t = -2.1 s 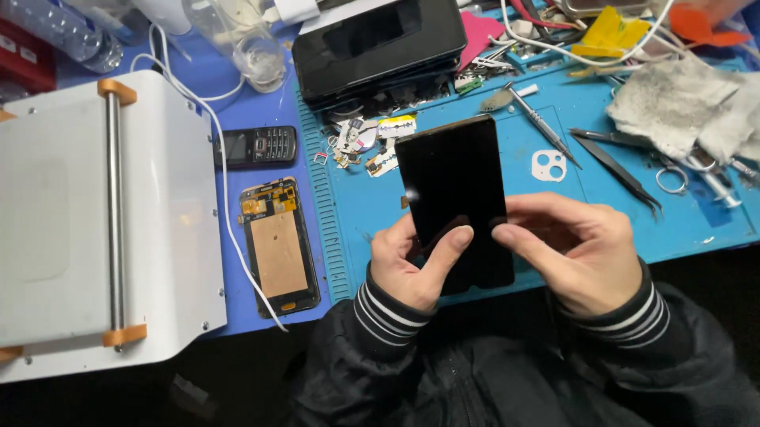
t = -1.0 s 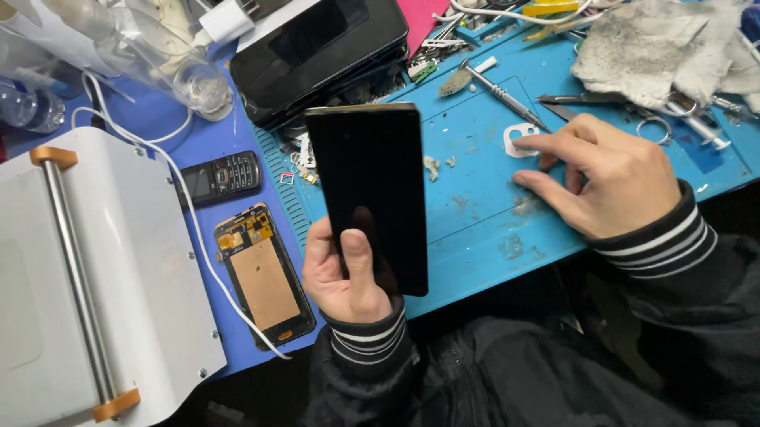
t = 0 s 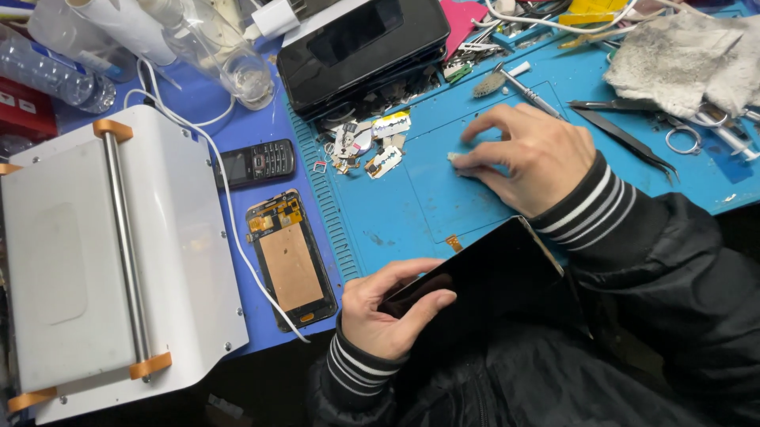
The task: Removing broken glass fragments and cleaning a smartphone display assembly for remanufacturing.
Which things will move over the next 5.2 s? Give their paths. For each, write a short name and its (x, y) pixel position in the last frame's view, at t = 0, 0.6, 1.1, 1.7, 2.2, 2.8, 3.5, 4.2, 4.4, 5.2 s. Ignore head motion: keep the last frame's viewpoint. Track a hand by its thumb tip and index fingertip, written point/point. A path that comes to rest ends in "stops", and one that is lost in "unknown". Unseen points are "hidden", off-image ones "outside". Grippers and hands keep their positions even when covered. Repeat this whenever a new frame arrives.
black smartphone display assembly: (487, 291) (503, 325) (491, 317) (501, 333) (486, 321) (493, 318) (484, 313) (477, 317) (473, 317) (474, 311)
small clump of adhesive residue: (454, 158) hidden hidden hidden (467, 123) (502, 124) (547, 125) (472, 108) (465, 108) (440, 110)
left hand: (448, 299)/(440, 266) (463, 330)/(464, 297) (463, 331)/(460, 302) (469, 340)/(465, 312) (459, 327)/(455, 298) (465, 329)/(462, 301) (457, 323)/(454, 296) (456, 326)/(450, 296) stops
right hand: (469, 164)/(469, 163) (530, 192)/(528, 176) (484, 128)/(493, 121) (487, 143)/(492, 139) (482, 129)/(484, 118) (489, 127)/(491, 119) (563, 127)/(572, 110) (485, 105)/(494, 96) (467, 106)/(471, 112) (449, 109)/(459, 103)

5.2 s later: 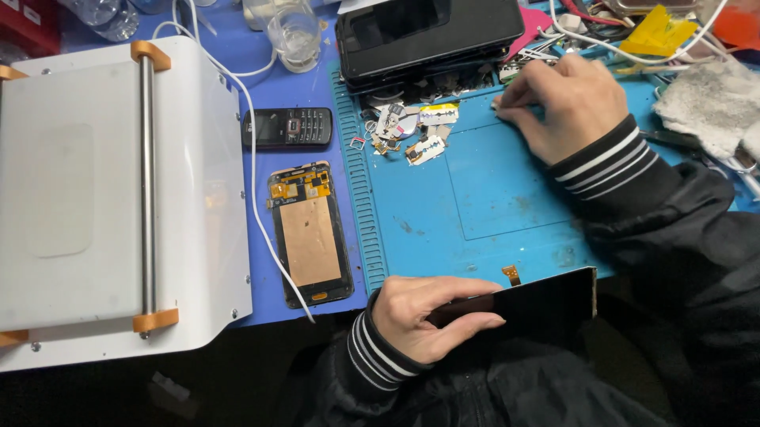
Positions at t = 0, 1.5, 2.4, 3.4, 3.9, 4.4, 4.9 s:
black smartphone display assembly: (520, 308) (539, 312) (531, 307) stops
small clump of adhesive residue: (496, 103) hidden hidden (480, 110) (471, 125) (471, 126) hidden
right hand: (504, 105)/(517, 100) (528, 77)/(532, 73) (504, 80)/(511, 88) (488, 110)/(501, 111) (488, 126)/(490, 121) (486, 124)/(491, 122) (477, 125)/(483, 126)

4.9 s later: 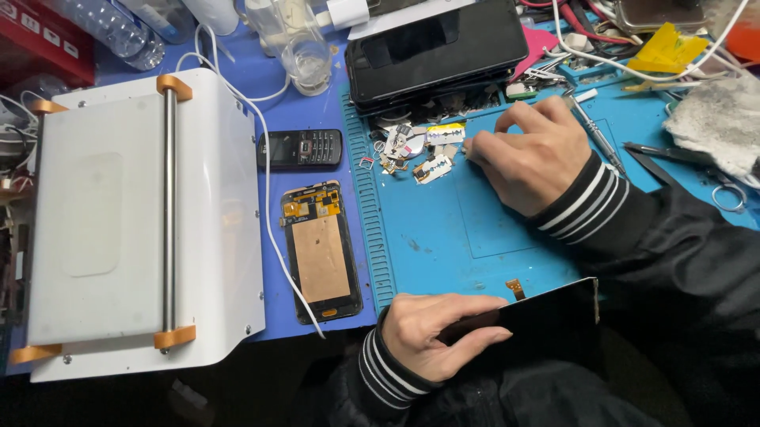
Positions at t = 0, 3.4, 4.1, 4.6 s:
black smartphone display assembly: (528, 325) (521, 333) (534, 268) (549, 270)
left hand: (500, 332)/(497, 305) (482, 322)/(489, 303) (469, 253)/(442, 200) (560, 297)/(535, 225)
right hand: (479, 148)/(484, 149) (734, 330)/(721, 327) (605, 223)/(594, 199) (573, 245)/(565, 211)

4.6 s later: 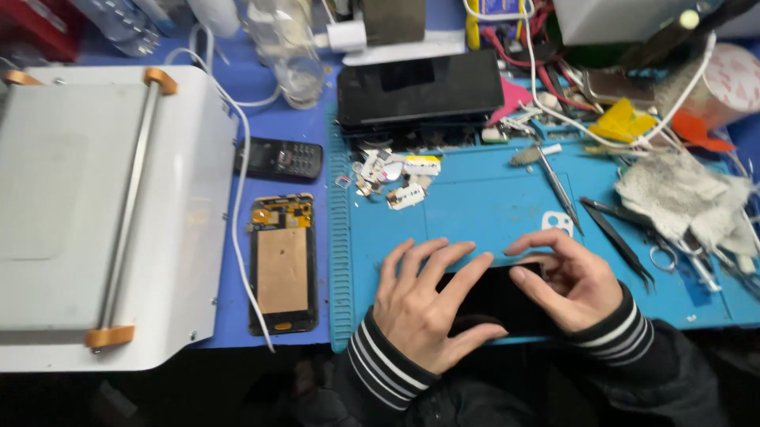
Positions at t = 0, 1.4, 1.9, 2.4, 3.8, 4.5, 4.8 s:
black smartphone display assembly: (493, 301) (464, 296) stops
dirty white cloth: (686, 204) (686, 204) (645, 276) (582, 387) (521, 363) (448, 319) (440, 305)
left hand: (501, 328)/(485, 258) (448, 277)/(443, 248) (456, 286)/(456, 263) (497, 402)/(479, 277) (456, 337)/(461, 335) (377, 261)/(381, 231) (393, 266)/(394, 234)
right hand: (521, 281)/(517, 249) (575, 189)/(592, 176) unknown

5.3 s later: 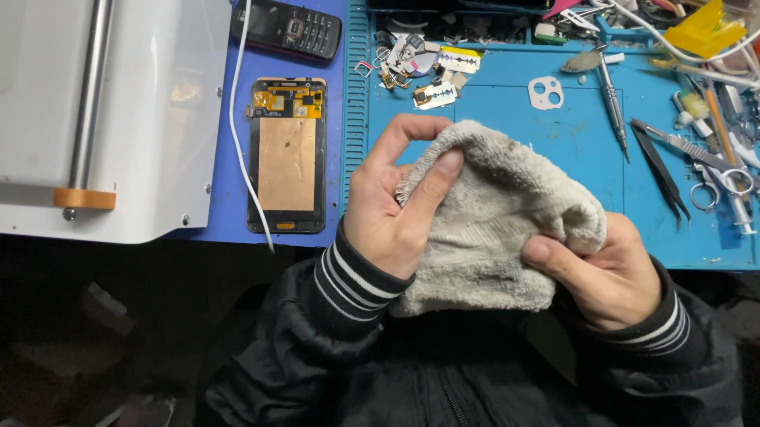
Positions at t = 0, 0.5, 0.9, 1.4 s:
dirty white cloth: (493, 225) (553, 215) (622, 272) (628, 281)
left hand: (460, 161)/(460, 137) (524, 222)/(491, 114) (562, 280)/(556, 237) (535, 273)/(553, 253)
right hand: (532, 254)/(517, 215) (570, 244)/(563, 195) (569, 258)/(565, 231) (563, 263)/(591, 236)

